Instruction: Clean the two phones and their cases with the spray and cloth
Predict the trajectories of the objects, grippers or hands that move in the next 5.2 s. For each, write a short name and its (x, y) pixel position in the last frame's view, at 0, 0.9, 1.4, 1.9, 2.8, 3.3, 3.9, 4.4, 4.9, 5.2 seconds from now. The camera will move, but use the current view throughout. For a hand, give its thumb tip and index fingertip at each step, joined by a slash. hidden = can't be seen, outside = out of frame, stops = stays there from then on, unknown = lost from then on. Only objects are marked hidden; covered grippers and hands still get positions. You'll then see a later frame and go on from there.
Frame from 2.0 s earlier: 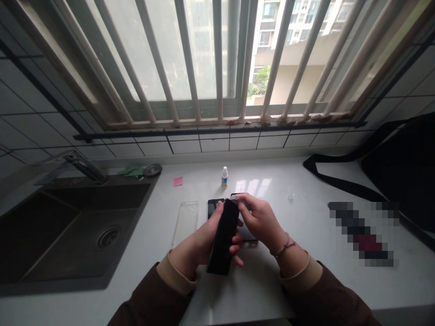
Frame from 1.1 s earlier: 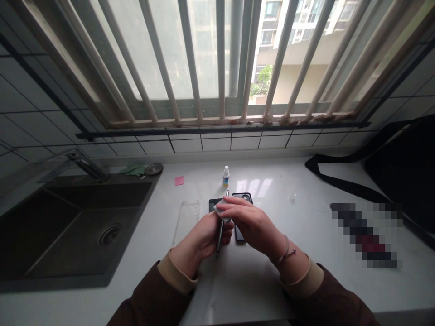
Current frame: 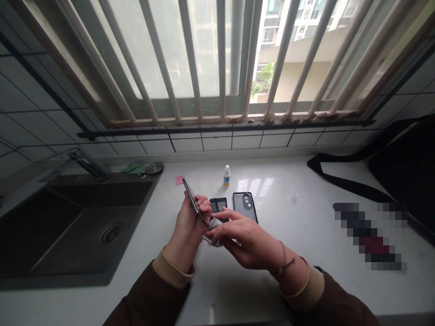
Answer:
grey phone with barcode sticker: (195, 203) (228, 232) (225, 229) (213, 216) (224, 234) (212, 215) (229, 241) (225, 237) (219, 222) (223, 230)
grey cleaning cloth: (213, 232) (250, 195) (224, 210) (219, 234) (231, 198) (224, 234) (239, 197) (220, 218) (217, 245) (246, 195)
left hand: (193, 191)/(195, 197) (221, 198)/(245, 210) (217, 197)/(236, 200) (199, 197)/(223, 200) (222, 199)/(242, 207) (197, 197)/(218, 197) (223, 202)/(249, 216) (216, 198)/(240, 205) (209, 196)/(231, 202) (217, 197)/(239, 208)
right hand: (226, 238)/(215, 243) (252, 189)/(247, 188) (233, 213)/(218, 206) (227, 233)/(212, 234) (241, 203)/(229, 196) (231, 231)/(219, 237) (245, 199)/(235, 192) (229, 221)/(213, 217) (225, 242)/(211, 246) (254, 195)/(244, 192)

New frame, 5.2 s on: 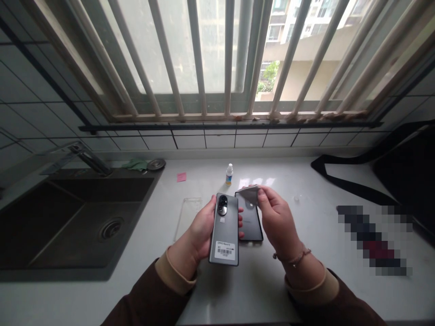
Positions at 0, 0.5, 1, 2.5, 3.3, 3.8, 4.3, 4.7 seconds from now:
grey phone with barcode sticker: (225, 229) (227, 240) (220, 230) (191, 203) (193, 204) (196, 206) (197, 207) (229, 235)
grey cleaning cloth: (249, 195) (227, 209) (219, 236) (229, 219) (225, 226) (229, 227) (236, 209) (241, 196)
left hand: (219, 196)/(242, 207) (227, 201)/(246, 206) (216, 196)/(236, 204) (155, 200)/(186, 180) (163, 195)/(192, 183) (165, 196)/(194, 184) (169, 193)/(196, 185) (223, 198)/(244, 211)
right hand: (258, 194)/(247, 191) (236, 214)/(221, 205) (227, 236)/(211, 233) (230, 206)/(221, 209) (232, 213)/(220, 217) (226, 211)/(220, 219) unknown

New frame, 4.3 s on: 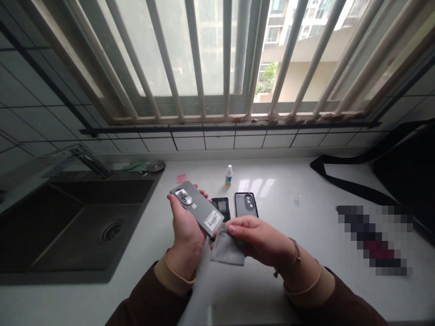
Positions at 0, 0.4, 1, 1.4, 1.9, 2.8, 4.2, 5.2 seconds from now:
grey phone with barcode sticker: (197, 208) (229, 236) (221, 226) (213, 217) (214, 220) (220, 218) (274, 213) (271, 217)
grey cleaning cloth: (235, 211) (240, 197) (221, 234) (239, 212) (247, 179) (245, 183) stops
left hand: (169, 195)/(196, 186) (222, 199)/(244, 213) (211, 195)/(234, 203) (197, 191)/(219, 195) (201, 192)/(223, 198) (217, 191)/(222, 197) (224, 198)/(230, 201) (222, 196)/(230, 201)

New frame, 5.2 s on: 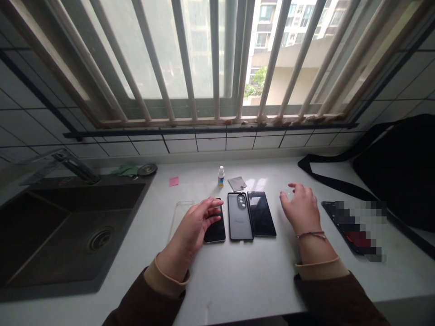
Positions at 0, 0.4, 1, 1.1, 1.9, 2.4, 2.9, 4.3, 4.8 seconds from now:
small clear plastic cap: (287, 195) (287, 196) (256, 196) (254, 198) (253, 201) (253, 200) (277, 194) (222, 189) hidden
left hand: (214, 197)/(222, 201) (235, 218)/(234, 213) (239, 243)/(238, 240) (239, 242)/(238, 242) (242, 241)/(238, 244) (242, 241)/(238, 244) (242, 241)/(239, 242) (244, 241)/(240, 243) (229, 218)/(224, 223)
right hand: (284, 192)/(290, 186) (283, 196)/(284, 192) (261, 198)/(260, 195) (259, 199)/(258, 196) (256, 202)/(256, 198) (255, 202)/(254, 199) (274, 193)/(273, 190) (226, 190)/(226, 187) (251, 200)/(259, 193)

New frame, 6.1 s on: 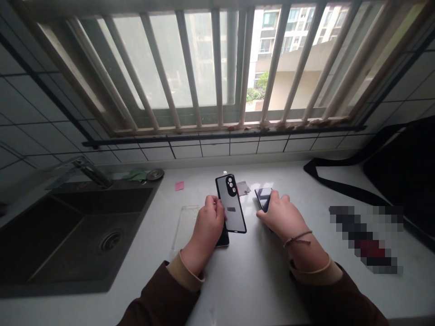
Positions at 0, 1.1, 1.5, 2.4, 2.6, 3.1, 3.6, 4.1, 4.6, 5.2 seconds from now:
grey phone with barcode sticker: (267, 205) (233, 200) (235, 199) (240, 226) (239, 233) (234, 215) (220, 201) (220, 201) (218, 196) (224, 205)
black-rimmed phone case: (230, 204) (231, 206) (232, 207) (239, 226) (239, 234) (235, 217) (220, 201) (221, 201) (218, 196) (224, 205)
left hand: (222, 200)/(222, 205) (232, 207)/(224, 197) (235, 208)/(227, 195) (234, 208)/(237, 203) (236, 211)/(240, 207) (225, 201)/(228, 201) (210, 196)/(211, 196) (210, 196)/(212, 195) (208, 195)/(210, 193) (214, 196)/(217, 195)
right hand: (262, 210)/(272, 198) (240, 214)/(237, 200) (239, 213)/(238, 197) (248, 192)/(242, 197) (245, 191)/(241, 206) (241, 196)/(236, 199) (241, 199)/(240, 226) (239, 199)/(245, 225) (229, 215)/(233, 232) (247, 193)/(236, 212)

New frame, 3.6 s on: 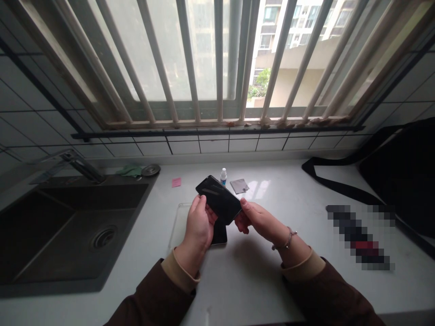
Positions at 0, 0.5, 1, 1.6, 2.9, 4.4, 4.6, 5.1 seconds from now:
grey phone with barcode sticker: (220, 199) (219, 199) (218, 194) (223, 203) (250, 222) (253, 238) stops
black-rimmed phone case: (220, 199) (219, 199) (218, 194) (223, 203) (250, 222) (253, 238) stops
small black phone: (220, 234) (220, 234) (220, 234) (220, 234) (219, 218) (239, 209) (240, 210) (238, 214)
clear phone case: (179, 225) (179, 225) (179, 225) (179, 225) (179, 225) (187, 224) (193, 229) (215, 224)
left hand: (208, 194)/(209, 194) (209, 194)/(211, 193) (207, 193)/(208, 191) (213, 194)/(215, 193) (224, 220)/(209, 201) (181, 206)/(185, 203) (181, 208)/(186, 204) (207, 205)/(210, 199)
right hand: (241, 198)/(239, 225) (238, 198)/(244, 224) (229, 213)/(231, 230) (247, 191)/(235, 211) (249, 198)/(253, 204) (246, 189)/(238, 201) (246, 190)/(238, 202) (242, 192)/(235, 206)

